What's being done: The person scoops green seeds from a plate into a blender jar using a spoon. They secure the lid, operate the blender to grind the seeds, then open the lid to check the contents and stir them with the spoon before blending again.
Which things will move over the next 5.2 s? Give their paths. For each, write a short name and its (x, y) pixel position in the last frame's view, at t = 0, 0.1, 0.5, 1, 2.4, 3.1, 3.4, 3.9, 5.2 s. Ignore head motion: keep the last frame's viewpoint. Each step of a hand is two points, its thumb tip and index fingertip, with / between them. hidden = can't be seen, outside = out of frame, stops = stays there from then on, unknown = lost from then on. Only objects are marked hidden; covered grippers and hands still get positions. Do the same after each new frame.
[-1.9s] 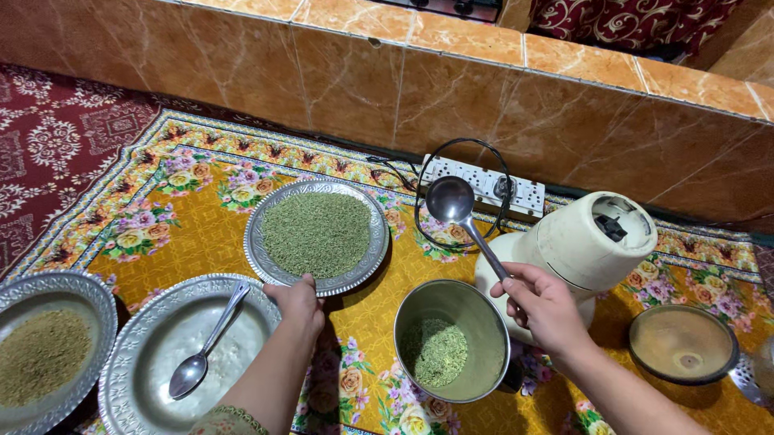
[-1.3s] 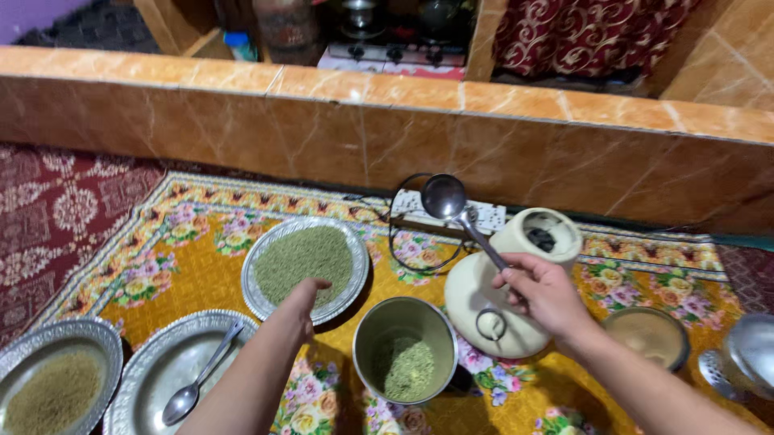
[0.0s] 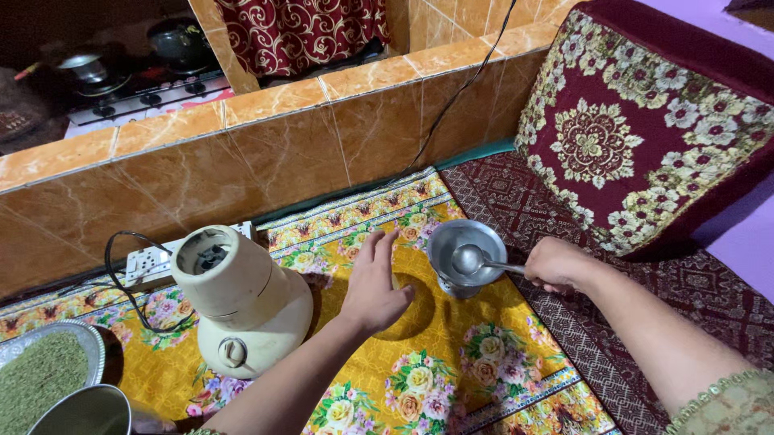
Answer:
steel blender jar with black handle: (85, 417) (85, 417) (85, 417) (85, 417) (71, 412) (189, 190) (184, 201) (201, 208) (184, 209)
left hand: (410, 289)/(392, 232) (404, 288)/(386, 232) (385, 291)/(368, 233) (124, 312)/(103, 258) (15, 393)/(25, 363) (225, 320)/(169, 263) (242, 282)/(181, 244) (242, 287)/(191, 256) (245, 289)/(193, 267)
right hand: (530, 277)/(536, 285) (525, 277)/(531, 284) (525, 284)/(528, 280) (352, 257)/(355, 233) (139, 394)/(123, 351) (227, 177)/(222, 141) (224, 191)/(218, 153) (238, 193)/(233, 163) (238, 215)/(245, 185)

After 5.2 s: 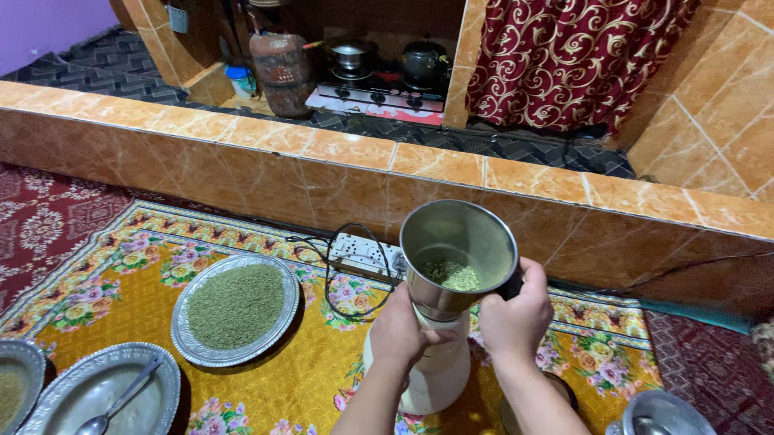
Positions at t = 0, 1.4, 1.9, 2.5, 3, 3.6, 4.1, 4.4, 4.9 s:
steel blender jar with black handle: (456, 257) (458, 316) (458, 272) (462, 283) stops
translucent domed blender lid: (554, 396) (554, 396) (554, 396) (553, 410) (557, 412) (557, 401) (655, 337) (639, 245) (490, 200)
left hand: (451, 342)/(414, 293) (446, 374)/(416, 313) (434, 359)/(410, 281) (466, 371)/(451, 331) outside/(544, 409) (549, 432)/(543, 413) (604, 362)/(596, 339) (585, 295)/(574, 252) (396, 261)/(384, 207)
right hand: (493, 284)/(513, 262) (489, 369)/(526, 328) (494, 313)/(513, 271) (575, 401)/(573, 359) outside/(588, 402) (578, 432)/(581, 402) (653, 356)/(633, 345) (678, 261)/(654, 280) (514, 161)/(544, 151)

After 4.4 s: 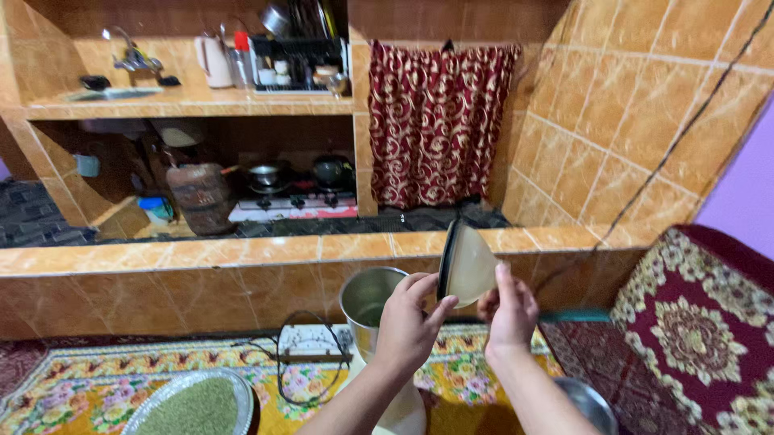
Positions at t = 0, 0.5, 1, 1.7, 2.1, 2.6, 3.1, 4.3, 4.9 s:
translucent domed blender lid: (467, 262) (352, 259) (337, 289) (332, 293) (336, 294) (335, 296) (324, 298) (316, 298) (316, 303)
left hand: (452, 300)/(442, 276) (336, 315)/(321, 277) (369, 340)/(355, 289) (373, 343)/(356, 292) (372, 344)/(354, 291) (370, 346)/(353, 293) (362, 348)/(355, 294) (360, 338)/(350, 286) (335, 347)/(335, 315)
right hand: (504, 270)/(499, 285) (400, 230)/(418, 220) (389, 258)/(405, 248) (387, 263)/(406, 251) (389, 263)/(411, 247) (389, 266)/(412, 250) (388, 270)/(404, 261) (365, 301)/(400, 255) (368, 284)/(402, 246)

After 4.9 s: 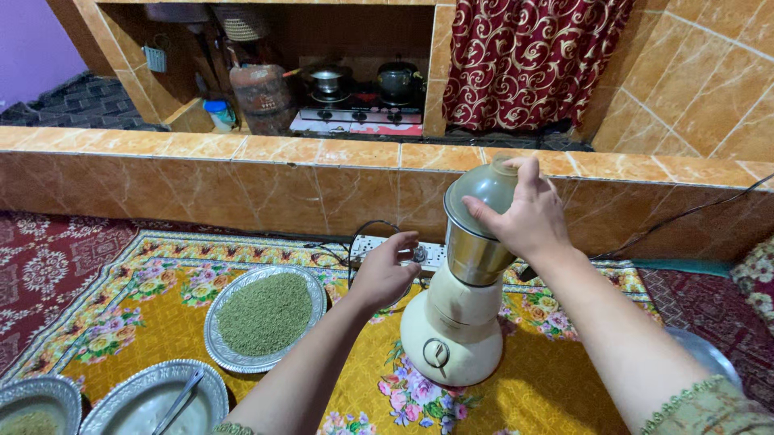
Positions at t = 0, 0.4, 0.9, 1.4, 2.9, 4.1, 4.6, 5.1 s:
left hand: (417, 268)/(415, 236) (411, 318)/(410, 300) (433, 355)/(425, 348) (435, 355)/(440, 352) (429, 304)/(423, 299) (495, 199)/(480, 167) (497, 199)/(480, 169) (496, 201)/(487, 170)
right hand: (468, 202)/(514, 162) (466, 201)/(512, 161) (473, 194)/(515, 158) (469, 191)/(511, 156) (466, 194)/(508, 157) (480, 215)/(500, 172) (481, 217)/(504, 172) (482, 223)/(506, 173)

